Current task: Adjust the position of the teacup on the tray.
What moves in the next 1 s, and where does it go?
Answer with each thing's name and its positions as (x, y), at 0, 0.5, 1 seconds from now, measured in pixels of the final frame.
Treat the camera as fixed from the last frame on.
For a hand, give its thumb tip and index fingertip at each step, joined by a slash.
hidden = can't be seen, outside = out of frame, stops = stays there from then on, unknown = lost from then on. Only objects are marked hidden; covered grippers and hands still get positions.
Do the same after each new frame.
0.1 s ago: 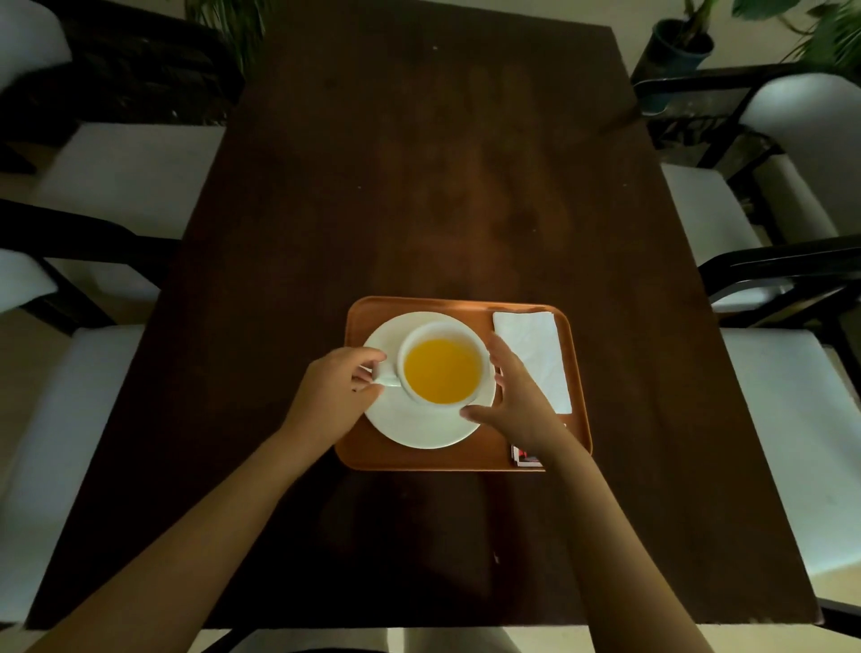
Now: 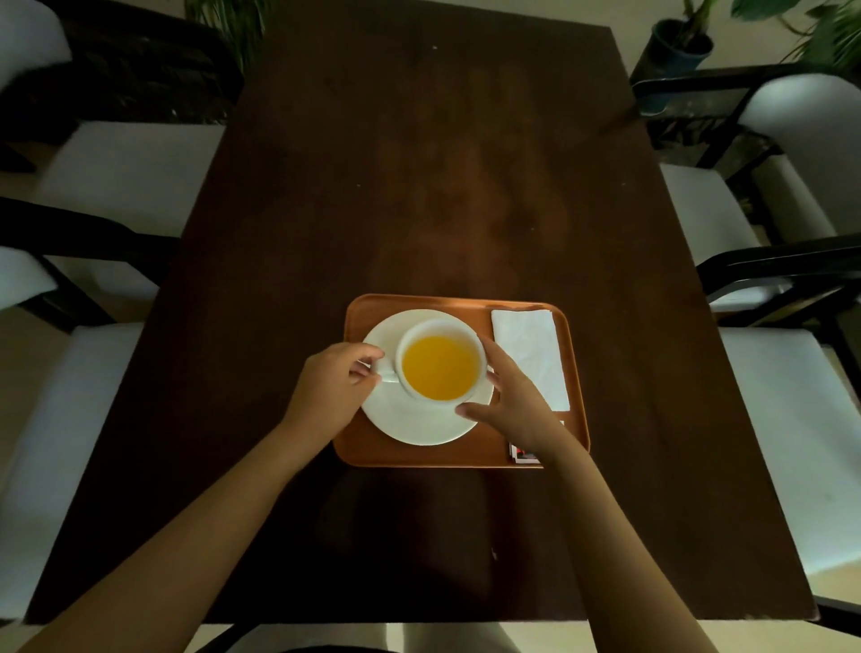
left hand: (375, 376)/(381, 347) (367, 361)/(374, 340) (343, 347)/(357, 320)

